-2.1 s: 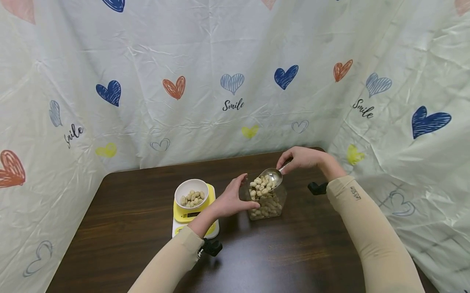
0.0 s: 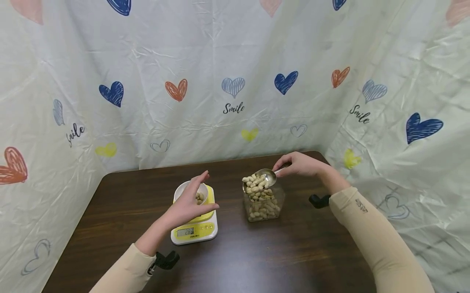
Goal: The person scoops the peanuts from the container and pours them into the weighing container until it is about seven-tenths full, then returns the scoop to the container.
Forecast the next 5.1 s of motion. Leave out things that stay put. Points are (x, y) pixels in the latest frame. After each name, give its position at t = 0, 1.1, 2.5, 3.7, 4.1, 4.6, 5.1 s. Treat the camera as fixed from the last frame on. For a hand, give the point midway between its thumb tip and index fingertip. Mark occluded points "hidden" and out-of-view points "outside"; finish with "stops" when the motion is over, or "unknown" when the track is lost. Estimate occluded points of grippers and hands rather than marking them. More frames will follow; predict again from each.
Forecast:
metal scoop: (262, 179) (227, 176) (210, 176) (218, 174) (230, 171) (245, 168) (262, 170)
large scoopful of peanuts: (256, 183) (220, 178) (198, 188) (192, 195) (192, 195) (192, 195) hidden
left hand: (219, 189) (190, 196) (190, 197) (191, 198) (188, 194) (192, 188) (221, 190)
right hand: (281, 174) (247, 172) (228, 171) (237, 167) (249, 165) (267, 163) (284, 165)

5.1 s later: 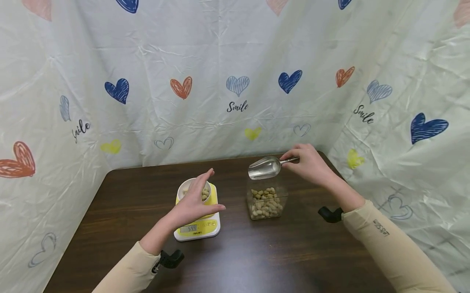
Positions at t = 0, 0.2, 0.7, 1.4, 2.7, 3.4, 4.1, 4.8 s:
metal scoop: (265, 168) (272, 172) (270, 184) (267, 192) (268, 186) (270, 185) (271, 185) (272, 178)
small scoopful of peanuts: hidden hidden hidden hidden (258, 194) (260, 193) (261, 192) (261, 184)
left hand: (225, 188) (238, 189) (258, 188) stops
right hand: (288, 163) (293, 167) (287, 177) (282, 184) (285, 177) (290, 178) (291, 179) (294, 174)

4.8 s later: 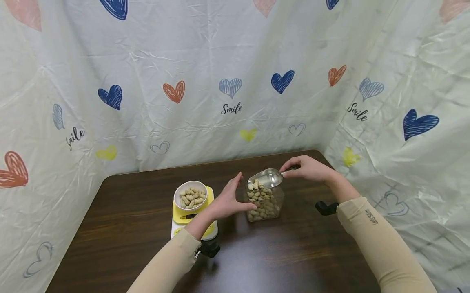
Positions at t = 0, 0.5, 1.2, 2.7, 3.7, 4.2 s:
metal scoop: (267, 179) (261, 174) (237, 172) (213, 178) (248, 168) (266, 178)
small scoopful of peanuts: (256, 185) (249, 179) (226, 177) (193, 193) hidden hidden
left hand: (254, 189) (229, 184) (188, 192) unknown
right hand: (288, 174) (283, 171) (260, 169) (232, 171) (270, 161) (287, 169)

